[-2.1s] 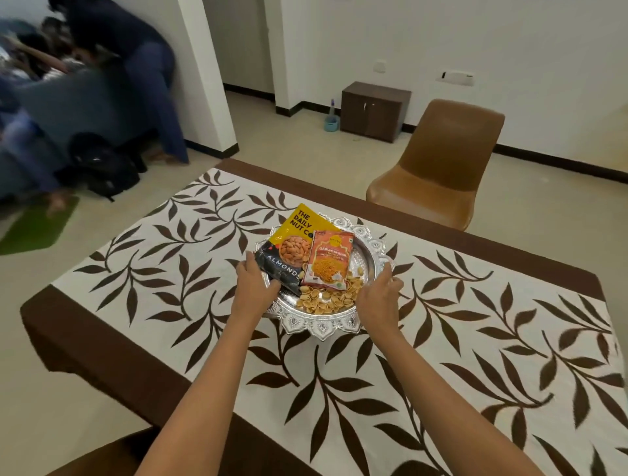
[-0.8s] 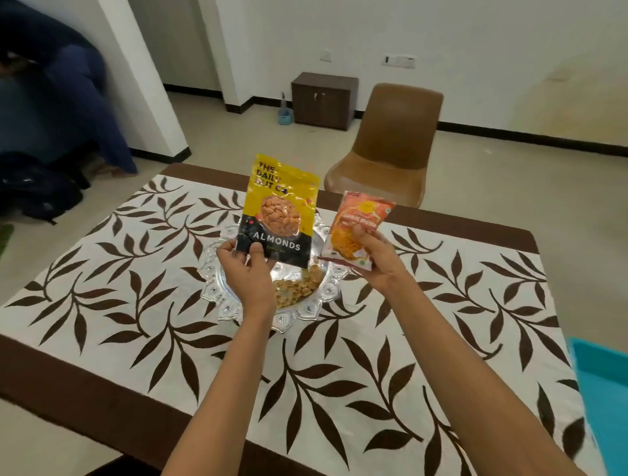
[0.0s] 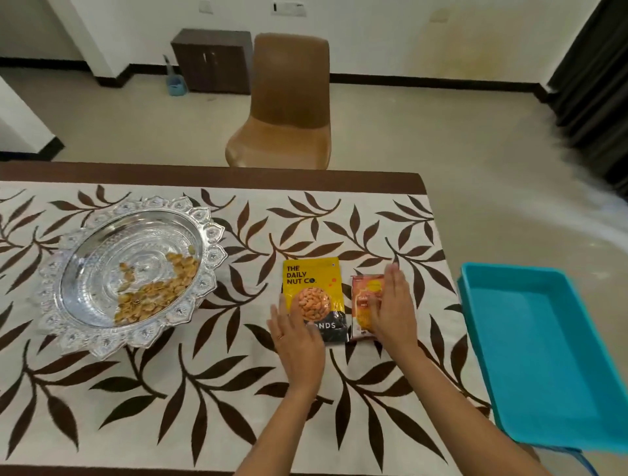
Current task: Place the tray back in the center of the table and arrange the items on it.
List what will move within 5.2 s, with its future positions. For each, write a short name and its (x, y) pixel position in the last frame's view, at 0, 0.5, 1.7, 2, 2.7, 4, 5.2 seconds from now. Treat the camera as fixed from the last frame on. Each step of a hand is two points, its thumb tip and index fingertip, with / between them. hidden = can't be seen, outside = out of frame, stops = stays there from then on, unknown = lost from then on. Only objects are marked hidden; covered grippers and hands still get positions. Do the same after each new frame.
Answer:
small orange snack packet: (367, 304) (381, 301) (375, 304) stops
bunch of tan nut shells: (155, 292) (155, 292) (143, 306) (131, 311) (123, 286) (80, 293) (134, 263)
left hand: (311, 321)/(296, 296) (304, 292)/(293, 268) (108, 288)/(112, 272) (88, 282)/(100, 267) (87, 254)/(112, 243) (40, 282)/(42, 276) (84, 257)/(93, 246)
right hand: (371, 295)/(388, 266) (322, 273)/(336, 250) (124, 282)/(135, 271) (109, 308)/(113, 288) (82, 247)/(88, 264) (84, 306)/(112, 273) (123, 250)/(113, 260)

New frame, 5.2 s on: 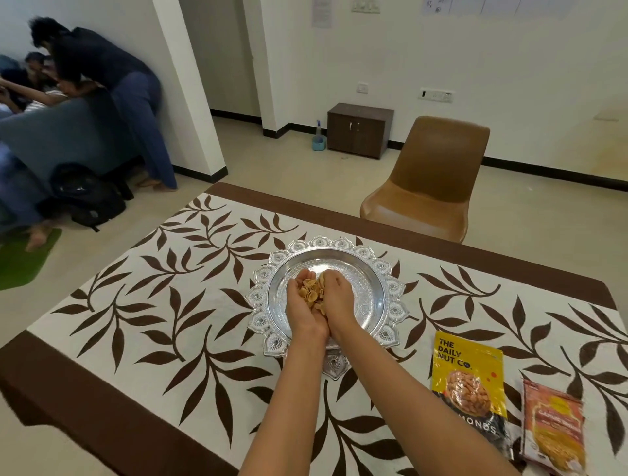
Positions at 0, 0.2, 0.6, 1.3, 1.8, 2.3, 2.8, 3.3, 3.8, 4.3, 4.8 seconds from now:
bunch of tan nut shells: (313, 292) (319, 292) (362, 302) outside outside (422, 407) (323, 314) stops
left hand: (299, 277)/(310, 272) (311, 279)/(322, 271) (382, 293)/(391, 289) outside outside outside outside unknown
right hand: (323, 280)/(319, 287) (332, 277)/(321, 281) (398, 291)/(384, 295) outside outside outside outside unknown

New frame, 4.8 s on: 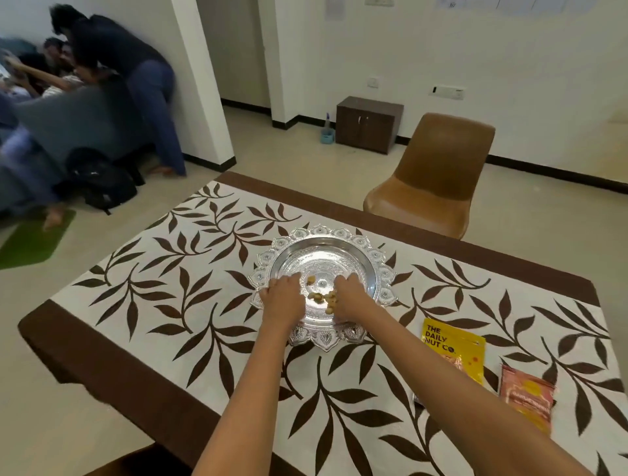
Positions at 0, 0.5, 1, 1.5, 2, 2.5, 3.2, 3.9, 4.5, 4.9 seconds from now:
bunch of tan nut shells: (320, 296) (312, 295) (304, 300) (291, 302) hidden hidden (272, 282) stops
left hand: (296, 291)/(300, 271) (275, 277)/(281, 268) (270, 282)/(276, 270) (263, 280)/(269, 265) (261, 275)/(267, 263) (291, 263)/(305, 260) (273, 264)/(271, 264) (267, 265)/(265, 268) (272, 265)/(270, 268) (270, 265)/(271, 268)
right hand: (333, 306)/(336, 290) (328, 276)/(322, 269) (337, 298)/(329, 280) (292, 281)/(290, 277) (283, 302)/(299, 317) (296, 244)/(294, 267) (317, 274)/(305, 265) (297, 294)/(292, 279) (338, 299)/(328, 288) (321, 315)/(315, 310)

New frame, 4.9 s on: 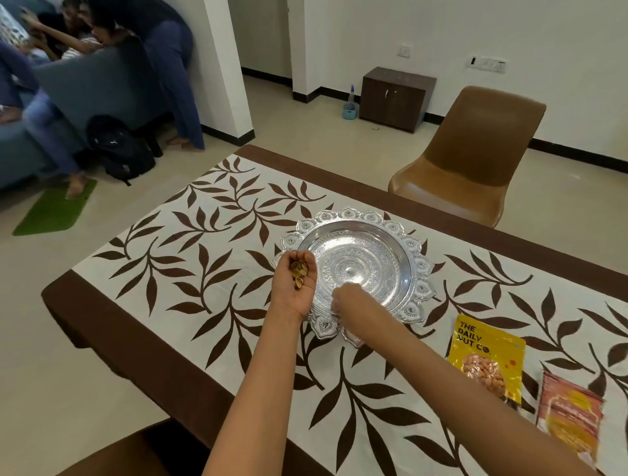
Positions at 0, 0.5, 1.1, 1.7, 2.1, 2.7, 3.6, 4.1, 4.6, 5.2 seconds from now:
bunch of tan nut shells: (298, 272) (300, 273) (302, 270) (337, 275) (465, 349) outside outside stops
left hand: (297, 249)/(299, 254) (299, 250)/(302, 253) (298, 249)/(304, 253) (345, 253)/(359, 250) (508, 342)/(543, 353) outside outside unknown
right hand: (349, 306)/(342, 300) (349, 315)/(337, 309) (345, 323)/(340, 315) (389, 272)/(388, 268) (549, 368)/(546, 367) outside outside unknown

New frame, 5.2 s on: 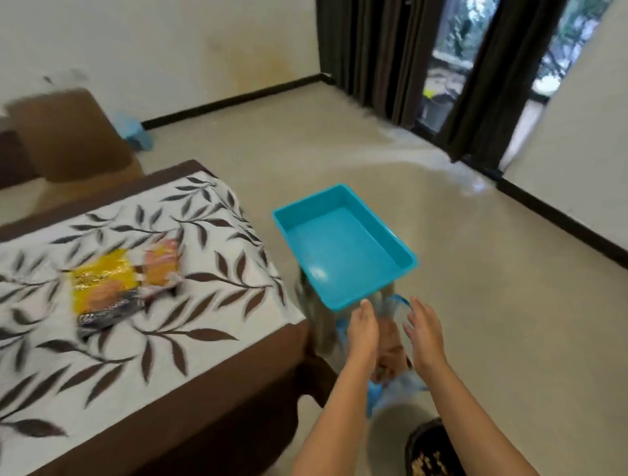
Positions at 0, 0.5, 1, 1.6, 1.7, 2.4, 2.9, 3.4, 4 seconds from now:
yellow and black almond packet: (104, 291) (104, 291) (102, 291) (15, 246) outside outside outside stops
small orange snack packet: (161, 265) (161, 265) (161, 265) (161, 265) (161, 265) (161, 265) (161, 265) (163, 265) outside
left hand: (359, 296)/(369, 312) (123, 271)/(139, 274) (81, 316)/(68, 325) outside outside outside outside (140, 275)/(143, 278) outside
right hand: (403, 298)/(400, 295) (180, 247)/(192, 249) (105, 299)/(117, 282) (25, 254)/(39, 231) outside outside outside (156, 272)/(177, 245) outside

